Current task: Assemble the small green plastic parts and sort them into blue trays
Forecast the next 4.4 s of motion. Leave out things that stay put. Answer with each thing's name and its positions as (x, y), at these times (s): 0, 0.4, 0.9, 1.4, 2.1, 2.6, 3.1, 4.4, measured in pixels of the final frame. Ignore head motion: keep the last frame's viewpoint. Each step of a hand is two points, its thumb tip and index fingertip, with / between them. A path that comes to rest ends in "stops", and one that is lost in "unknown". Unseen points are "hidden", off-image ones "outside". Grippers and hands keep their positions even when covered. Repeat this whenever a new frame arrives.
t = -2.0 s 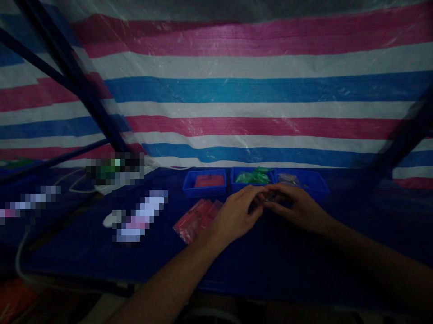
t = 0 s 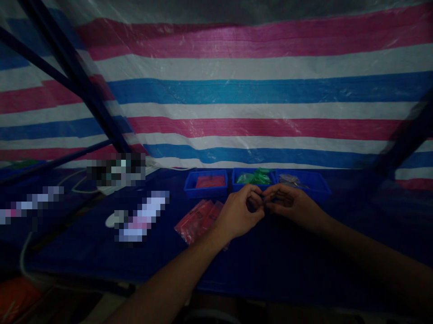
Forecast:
left hand: (262, 211)/(265, 197) (264, 204)/(266, 192) (264, 204)/(265, 193) (265, 201)/(263, 190) (265, 202)/(265, 190) (265, 203)/(266, 192) (262, 201)/(259, 188) (265, 199)/(261, 190)
right hand: (267, 208)/(264, 197) (268, 202)/(266, 195) (269, 201)/(268, 193) (268, 206)/(266, 194) (268, 201)/(267, 195) (268, 200)/(267, 195) (267, 199)/(267, 194) (270, 197)/(271, 190)

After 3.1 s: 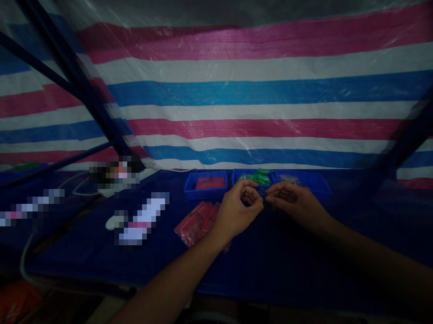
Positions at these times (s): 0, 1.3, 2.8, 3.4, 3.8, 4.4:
pink plastic zip bag: (202, 223) (202, 223) (216, 218) (263, 202) (265, 198) (266, 208)
left hand: (262, 202)/(259, 189) (265, 200)/(262, 191) (232, 236)/(231, 226) (267, 192)/(272, 185) (256, 195)/(261, 190) (253, 198)/(263, 195)
right hand: (267, 200)/(267, 195) (270, 198)/(271, 191) (275, 198)/(275, 201) (271, 201)/(267, 191) (276, 192)/(275, 188) (272, 197)/(270, 187)

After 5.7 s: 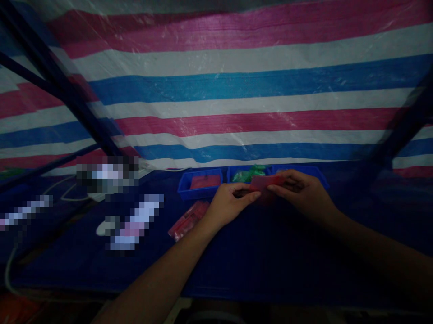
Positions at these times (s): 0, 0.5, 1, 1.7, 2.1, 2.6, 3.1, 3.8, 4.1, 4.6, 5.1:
pink plastic zip bag: (265, 186) (261, 188) (261, 189) (261, 188) (264, 186) (268, 186) (259, 181) (266, 189) (264, 195) (266, 192) (262, 187)
left hand: (260, 195)/(260, 192) (261, 196)/(260, 191) (261, 196)/(260, 192) (259, 195)/(259, 191) (261, 196)/(259, 189) (256, 190)/(254, 181) (255, 190)/(257, 187) (260, 199)/(258, 191) (262, 199)/(257, 189) (260, 196)/(251, 182) (255, 191)/(249, 181)
right hand: (271, 190)/(272, 181) (268, 193)/(269, 180) (268, 193)/(268, 186) (267, 192)/(268, 186) (270, 189)/(272, 184) (271, 187)/(275, 183) (276, 182)/(272, 185) (272, 185)/(272, 180) (270, 189)/(269, 186) (271, 186)/(270, 183) (270, 190)/(267, 183)

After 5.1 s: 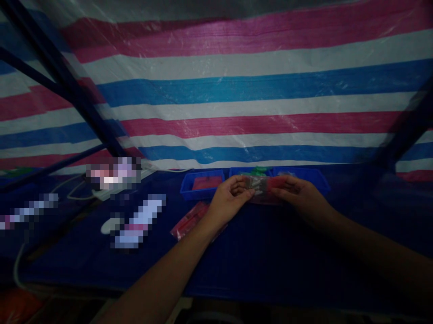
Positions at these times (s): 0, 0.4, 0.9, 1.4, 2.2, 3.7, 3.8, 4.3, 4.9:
pink plastic zip bag: (264, 189) (263, 186) (261, 186) (262, 184) (261, 183) (189, 165) (194, 167) hidden hidden
left hand: (256, 192)/(251, 182) (252, 192)/(251, 182) (249, 190)/(253, 184) (249, 187)/(254, 184) (253, 190)/(252, 182) (194, 170)/(186, 151) (194, 173)/(191, 154) (223, 182)/(223, 175) (227, 186)/(224, 180)

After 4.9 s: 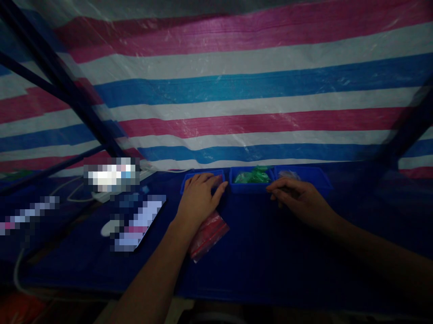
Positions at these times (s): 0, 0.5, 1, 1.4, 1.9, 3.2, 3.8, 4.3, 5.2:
pink plastic zip bag: (209, 233) (209, 233) (213, 225) (213, 223) (251, 214) (265, 190) (272, 189) (255, 188) (264, 193)
left hand: (227, 186)/(224, 180) (230, 192)/(224, 184) (225, 247)/(235, 237) (219, 236)/(229, 225) (248, 207)/(263, 199) (261, 191)/(258, 188) (272, 206)/(268, 189) (257, 188)/(259, 183) (268, 206)/(268, 194)
right hand: (274, 192)/(269, 191) (274, 193)/(268, 192) (273, 195)/(267, 194) (273, 194)/(267, 193) (269, 210)/(260, 192) (272, 193)/(270, 188) (271, 193)/(273, 190) (280, 182)/(278, 176) (271, 194)/(268, 190)

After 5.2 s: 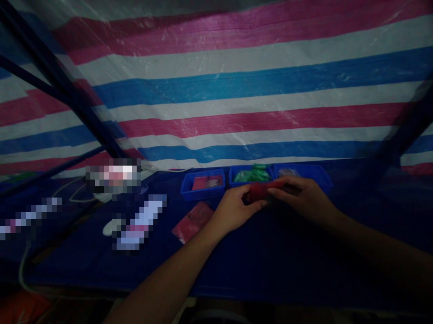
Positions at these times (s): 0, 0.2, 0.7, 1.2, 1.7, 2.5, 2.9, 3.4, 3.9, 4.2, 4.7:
pink plastic zip bag: (264, 192) (264, 190) (262, 177) (203, 175) (208, 180) stops
pink plastic zip bag: (193, 222) (193, 222) (193, 222) (193, 222) (193, 222) (207, 226) (209, 224) (253, 192) (278, 207) (269, 195) (263, 184)
left hand: (268, 204)/(267, 193) (269, 207)/(267, 192) (256, 189)/(249, 175) (197, 173)/(190, 159) (200, 180)/(202, 175) (216, 242)/(216, 216) (207, 213)/(214, 211) (247, 179)/(248, 175) (264, 198)/(265, 192) (258, 188)/(259, 188) (260, 194)/(258, 181)
right hand: (271, 192)/(268, 189) (273, 188)/(271, 187) (276, 184)/(277, 185) (268, 196)/(268, 193) (267, 200)/(266, 197) (267, 202)/(265, 200) (267, 202)/(265, 200) (267, 207)/(260, 179) (271, 197)/(268, 190) (279, 179)/(271, 176) (273, 187)/(274, 179)

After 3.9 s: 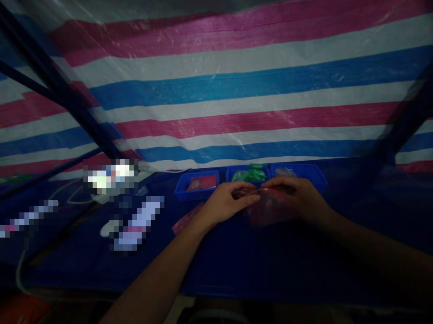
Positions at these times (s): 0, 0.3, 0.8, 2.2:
pink plastic zip bag: (271, 206) (263, 195) (257, 185) (259, 192)
left hand: (259, 198)/(261, 192) (254, 188)/(256, 188) (256, 194)/(254, 181) (271, 211)/(266, 191)
right hand: (266, 196)/(264, 189) (275, 179)/(267, 176) (268, 187)/(270, 179) (266, 194)/(262, 193)

